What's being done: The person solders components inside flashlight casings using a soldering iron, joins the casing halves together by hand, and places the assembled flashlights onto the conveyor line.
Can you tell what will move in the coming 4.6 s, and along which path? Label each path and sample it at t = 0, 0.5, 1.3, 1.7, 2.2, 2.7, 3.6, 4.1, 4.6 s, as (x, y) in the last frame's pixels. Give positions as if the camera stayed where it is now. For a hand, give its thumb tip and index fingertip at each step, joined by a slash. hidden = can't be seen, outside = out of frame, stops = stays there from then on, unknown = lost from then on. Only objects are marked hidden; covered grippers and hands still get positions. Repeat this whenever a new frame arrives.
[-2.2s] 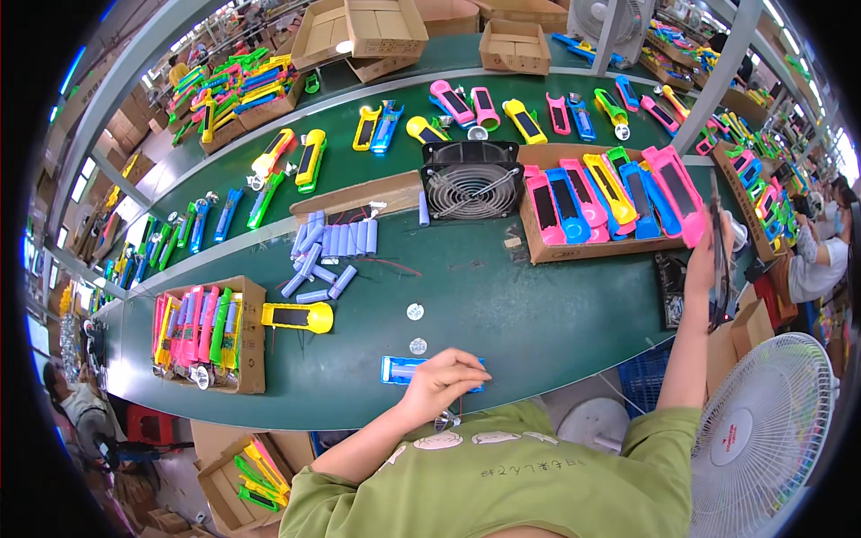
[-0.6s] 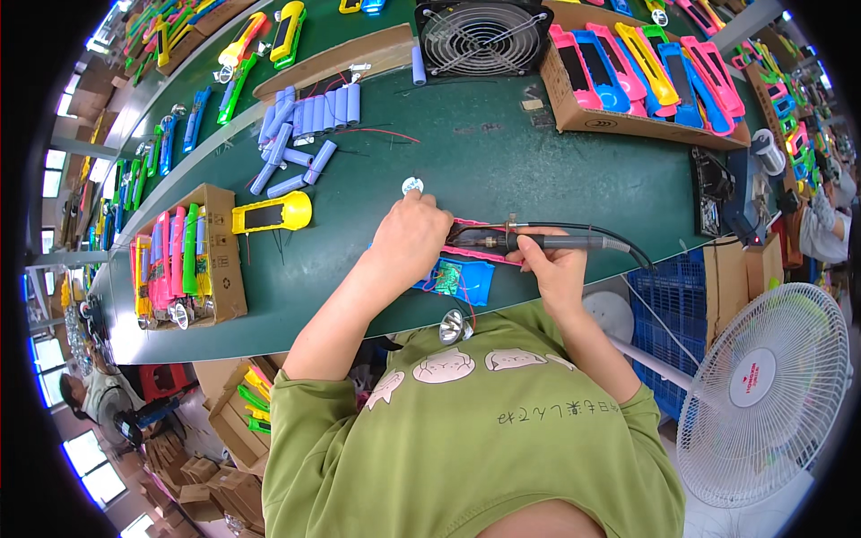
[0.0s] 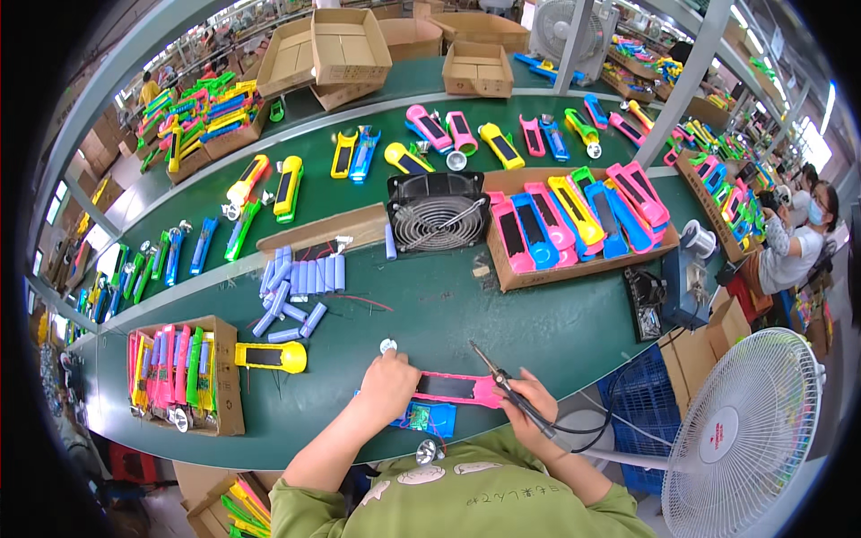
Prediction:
soldering iron: (518, 395) (516, 391) (502, 385) (526, 366) (518, 368) (512, 396) (483, 388) (553, 368) (575, 363)
pink flashlight cover with solar panel: (451, 387) (454, 376) (428, 373) (426, 373) (426, 373) (428, 373) (423, 367) (424, 378) (255, 151)
blue flashlight body with battery: (418, 417) (403, 404) (431, 405) (431, 405) (431, 405) (431, 405) (420, 394) (426, 397) (264, 157)
left hand: (403, 380)/(407, 379) (434, 416)/(441, 410) (431, 380)/(432, 378) (428, 378)/(430, 376) (426, 377)/(427, 376) (426, 376)/(427, 375) (382, 418)/(398, 356) (390, 399)/(385, 386) (253, 190)/(226, 183)
right hand: (499, 402)/(508, 385) (496, 400)/(508, 373) (483, 394)/(486, 369) (512, 371)/(513, 358) (499, 373)/(500, 362) (493, 404)/(502, 382) (462, 411)/(464, 369) (528, 375)/(550, 349) (563, 362)/(574, 343)

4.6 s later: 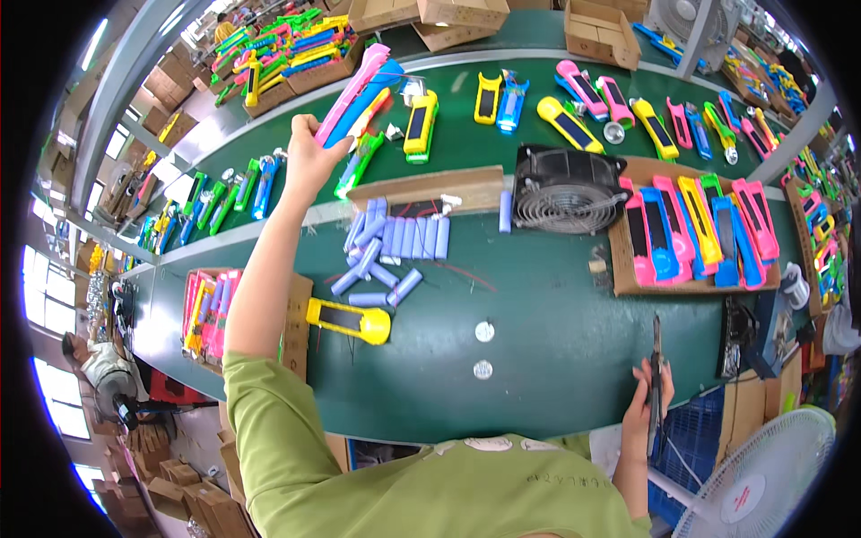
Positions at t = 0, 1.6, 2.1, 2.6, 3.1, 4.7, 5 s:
soldering iron: (655, 387) (636, 392) (619, 389) (596, 351) (582, 359) (609, 392) (626, 397)
pink flashlight cover with solar panel: (352, 94) (518, 382) (518, 361) (532, 345) (517, 356) (527, 369) (529, 368)
blue flashlight body with battery: (363, 102) hidden (514, 387) (518, 394) (529, 404) stops
left hand: (347, 138)/(315, 129) (479, 413)/(476, 376) (479, 387)/(489, 347) (501, 362)/(506, 352) (533, 395)/(542, 386) (528, 371)/(526, 371) (528, 370)/(526, 370)
right hand: (645, 383)/(662, 367) (628, 387)/(638, 374) (601, 386)/(612, 372) (576, 362)/(590, 331) (564, 377)/(578, 338) (597, 390)/(599, 381) (614, 396)/(616, 387)

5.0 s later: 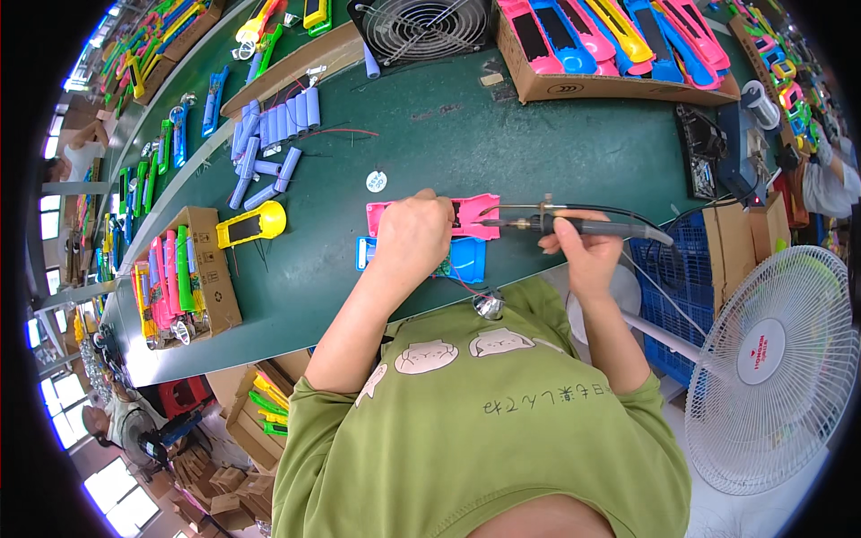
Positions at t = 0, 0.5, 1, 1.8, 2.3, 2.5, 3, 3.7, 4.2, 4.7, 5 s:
soldering iron: (576, 226) (713, 227) (686, 229) (514, 240) (566, 235) (590, 228) (634, 216) (632, 230) (626, 221) (651, 213) (711, 128)
pink flashlight cover with solar panel: (447, 215) (464, 211) (453, 212) (434, 214) (426, 218) (428, 217) outside (203, 53) (217, 42) stops
blue flashlight body with battery: (444, 258) (444, 258) (444, 258) (444, 258) (435, 238) (440, 237) (256, 10) hidden hidden hidden hidden
green flashlight body with battery: (265, 51) (265, 51) (265, 51) (265, 51) (265, 51) (265, 51) (265, 51) (265, 51) (270, 3) outside (439, 251)
left hand: (446, 218)/(445, 219) (442, 221)/(437, 223) (445, 215)/(442, 217) (445, 252)/(446, 210) (396, 259)/(389, 215) (401, 245)/(381, 222) (243, 61)/(204, 63) (229, 72)/(208, 83) (310, 55)/(289, 47) (282, 75)/(279, 34) (404, 273)/(412, 237)
right hand: (559, 226)/(560, 215) (718, 245)/(715, 237) (681, 226)/(682, 216) (484, 276)/(495, 215) (522, 258)/(557, 210) (548, 238)/(584, 198) (623, 205)/(634, 188) (625, 219)/(638, 199) (615, 208)/(629, 192) (641, 194)/(653, 174) (695, 88)/(718, 71)

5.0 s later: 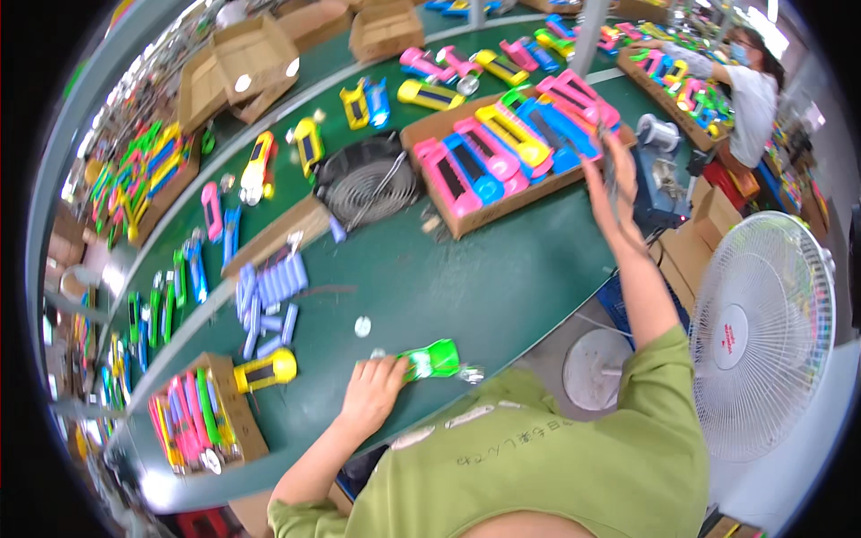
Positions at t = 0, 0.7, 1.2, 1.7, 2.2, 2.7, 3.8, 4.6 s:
soldering iron: (612, 188) (622, 194) (589, 174) (560, 277) (492, 342) (502, 333) (486, 320) (502, 336)
blue flashlight cover with solar panel: (566, 130) (538, 172) (537, 160) (489, 281) (447, 335) (435, 334) (438, 335) (441, 338)
left hand: (401, 385)/(401, 356) (433, 380)/(438, 368) (419, 346)/(414, 343) (411, 341)/(414, 329) (397, 348)/(396, 343) (395, 339)/(394, 337) (396, 337)/(397, 337) (397, 348)/(398, 345)
right hand: (590, 161)/(603, 137) (603, 180)/(616, 159) (569, 163)/(574, 138) (541, 277)/(547, 255) (488, 351)/(480, 336) (482, 335)/(478, 324) (474, 325)/(473, 314) (482, 350)/(484, 319)

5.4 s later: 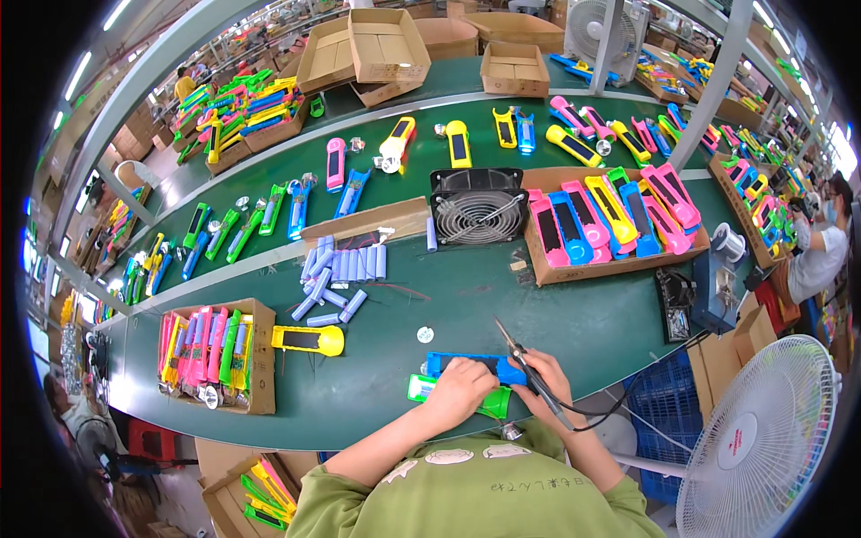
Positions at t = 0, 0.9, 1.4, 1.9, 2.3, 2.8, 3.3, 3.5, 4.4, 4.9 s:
soldering iron: (535, 379) (566, 366) (555, 365) (567, 367) (543, 384) (516, 395) (516, 385) (516, 387) (589, 370) (605, 365)
green flashlight body with battery: (457, 395) (469, 394) (469, 394) (469, 394) (469, 394) (469, 394) (469, 394) (469, 394) (478, 380) (345, 149)
blue flashlight cover with solar panel: (474, 366) (477, 364) (479, 364) (481, 360) (480, 364) (477, 367) (481, 359) (482, 359) (478, 359) (337, 142)
left hand: (488, 389)/(493, 384) (473, 366)/(475, 366) (473, 364)/(473, 365) (473, 361)/(473, 362) (471, 369)/(471, 369) (478, 372)/(477, 372) (473, 364)/(473, 362) (473, 365)/(472, 362) (447, 387)/(440, 370) (337, 181)/(314, 175)
right hand: (514, 385)/(520, 356) (557, 365)/(558, 356) (543, 365)/(544, 357) (552, 368)/(553, 358) (523, 392)/(537, 368) (489, 418)/(506, 373) (492, 412)/(508, 361) (492, 413)/(508, 363) (563, 371)/(582, 348) (598, 354)/(603, 344)

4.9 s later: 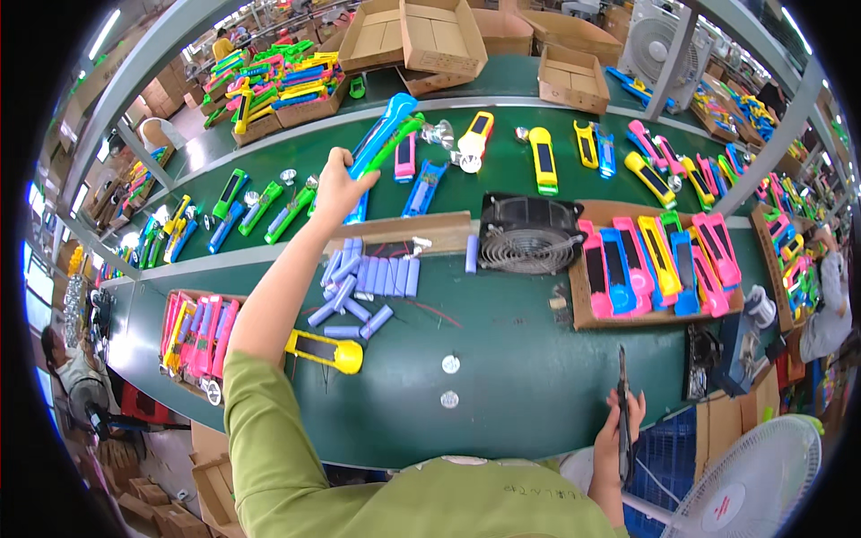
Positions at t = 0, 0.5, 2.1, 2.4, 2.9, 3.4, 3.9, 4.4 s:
soldering iron: (623, 417) (622, 423) (721, 326) (669, 402) (570, 416) (555, 440) (548, 402) (539, 397)
green flashlight body with battery: (390, 145) hidden (414, 174) stops
blue flashlight cover with solar panel: (381, 133) (383, 139) (415, 156) stops
blue flashlight body with battery: (424, 190) (424, 190) (469, 417) (468, 405) (452, 407) (469, 422) stops
pink flashlight cover with solar panel: (708, 282) (708, 282) (699, 273) (623, 338) (541, 374) (501, 404) (493, 398) (490, 395)
left hand: (377, 179)/(350, 168) (401, 165)/(383, 164) (464, 424)/(471, 408) (485, 419)/(495, 413) (508, 433)/(511, 427) (463, 394)/(464, 390) (457, 389)/(458, 387) (458, 388)/(459, 386)
right hand: (619, 405)/(625, 396) (616, 411)/(626, 397) (722, 302)/(728, 289) (650, 386)/(669, 374) (563, 415)/(571, 401) (537, 427)/(541, 417) (539, 401)/(539, 392) (528, 397)/(526, 392)

